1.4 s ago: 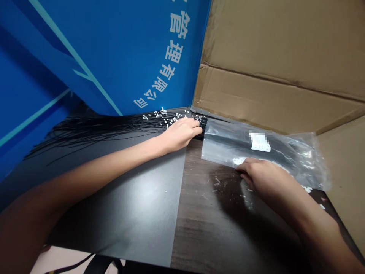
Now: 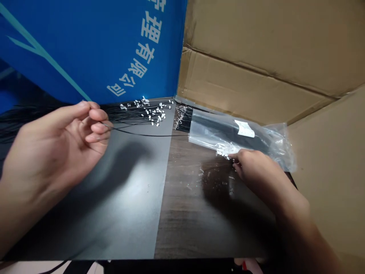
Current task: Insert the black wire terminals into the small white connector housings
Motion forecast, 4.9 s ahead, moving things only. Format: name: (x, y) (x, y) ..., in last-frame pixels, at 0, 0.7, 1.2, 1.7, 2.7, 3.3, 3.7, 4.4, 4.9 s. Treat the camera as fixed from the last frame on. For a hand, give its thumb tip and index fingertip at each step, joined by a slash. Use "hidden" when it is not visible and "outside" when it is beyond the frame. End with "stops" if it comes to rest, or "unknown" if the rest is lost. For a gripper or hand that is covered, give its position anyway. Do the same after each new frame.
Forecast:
thin black wire with metal terminal: (148, 135) (128, 142) (199, 204) (209, 185) (209, 185) (210, 187) (211, 188) (211, 187) (207, 177)
right hand: (239, 164)/(233, 170) (235, 160)/(233, 170) (234, 161)/(233, 169) (236, 160)/(235, 168) (189, 181)/(183, 186) (190, 178)/(184, 177) (191, 182)/(185, 183) (186, 182)/(184, 187) (180, 180)/(190, 185)

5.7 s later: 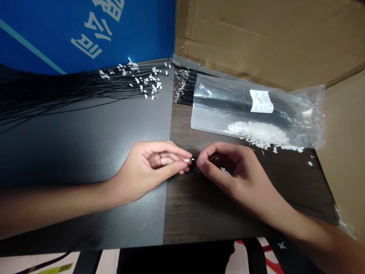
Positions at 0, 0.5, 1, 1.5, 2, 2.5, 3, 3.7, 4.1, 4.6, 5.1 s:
small white connector housing: (186, 161) (186, 160) (188, 162) (188, 163) (188, 165) (188, 165) stops
left hand: (190, 168)/(193, 160) (189, 169)/(191, 160) (191, 175)/(193, 159) (190, 173)/(193, 161) (189, 171)/(191, 163) (190, 172)/(192, 166) (190, 172)/(192, 166) (191, 172)/(193, 166) (189, 172)/(195, 169) stops
right hand: (192, 166)/(197, 172) (192, 166)/(200, 173) (189, 171)/(196, 177) (190, 171)/(196, 177) (192, 172)/(195, 177) (194, 175)/(197, 180) (193, 175)/(196, 180) (193, 174)/(196, 179) (181, 177)/(195, 181) (177, 178)/(192, 180) (179, 175)/(191, 180)

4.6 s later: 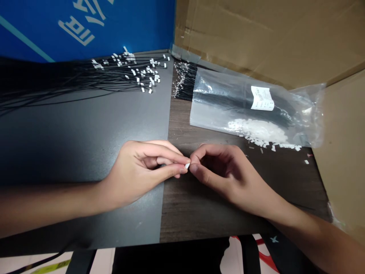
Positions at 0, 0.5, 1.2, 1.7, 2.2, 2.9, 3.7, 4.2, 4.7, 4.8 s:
thin black wire with metal terminal: (218, 168) (219, 170) (219, 163) (136, 115) (62, 71) (65, 80) hidden hidden hidden hidden
small white connector housing: (187, 166) (187, 165) (182, 143) (148, 78) (115, 15) (155, 77) hidden hidden hidden hidden
left hand: (187, 169)/(195, 168) (186, 169)/(195, 167) (189, 156)/(185, 144) unknown
right hand: (175, 176)/(191, 177) (177, 172)/(190, 178) (184, 163)/(190, 163) (217, 141)/(209, 151) (257, 140)/(254, 147) (254, 137)/(244, 143) (254, 139)/(239, 142) (255, 119)/(244, 117) (250, 184)/(232, 159) (251, 176)/(244, 183)

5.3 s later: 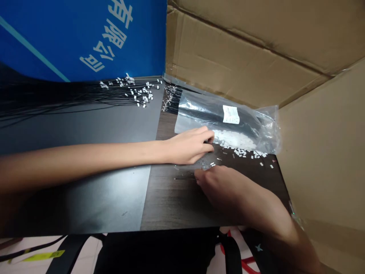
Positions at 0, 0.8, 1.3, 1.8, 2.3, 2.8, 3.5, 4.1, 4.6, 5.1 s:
thin black wire with metal terminal: (220, 179) (210, 182) (205, 181) (205, 172) (200, 169) (192, 185) (202, 176) stops
small white connector housing: hidden hidden hidden (165, 156) (168, 155) (166, 143) (169, 149) (166, 147) stops
clear plastic bag of black wires: (227, 120) (227, 120) (227, 120) (227, 120) (227, 120) (227, 120) (227, 120) (227, 120) (226, 112) (229, 112)
left hand: (205, 149)/(210, 154) (210, 151)/(213, 153) (180, 151)/(180, 157) (158, 149)/(159, 153) (165, 153)/(168, 159) (164, 141)/(164, 145) (167, 147)/(170, 150) (196, 124)/(195, 128) (198, 104)/(199, 107) (200, 100)/(202, 106)
right hand: (211, 183)/(204, 187) (200, 194)/(194, 198) (182, 182)/(189, 193) (181, 172)/(168, 170) (172, 172)/(168, 175) (167, 182)/(154, 171) (176, 180)/(165, 168) (249, 152)/(261, 152) (239, 147)/(252, 144) unknown

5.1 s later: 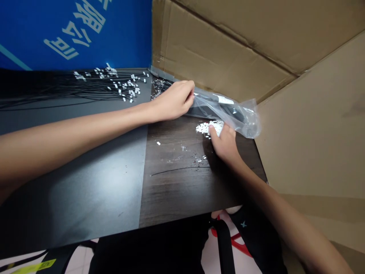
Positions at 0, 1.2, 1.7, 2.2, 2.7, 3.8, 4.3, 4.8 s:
pile of white connector housings: hidden (196, 123) (182, 122) (150, 127) (146, 134) (151, 139) (152, 139) (151, 134)
left hand: (190, 95)/(192, 101) (191, 83)/(196, 87) (190, 81)/(193, 85) (191, 83)/(193, 87) (190, 85)/(192, 90) (189, 92)/(189, 95) (185, 94)/(189, 99) (186, 88)/(191, 93)

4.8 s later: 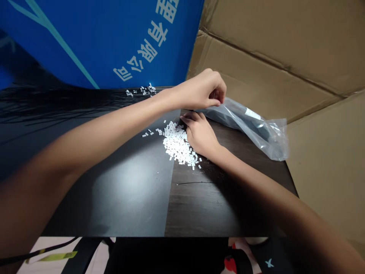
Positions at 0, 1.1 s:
pile of white connector housings: (179, 143) (157, 138)
right hand: (188, 126)/(178, 120) (146, 140)/(151, 122)

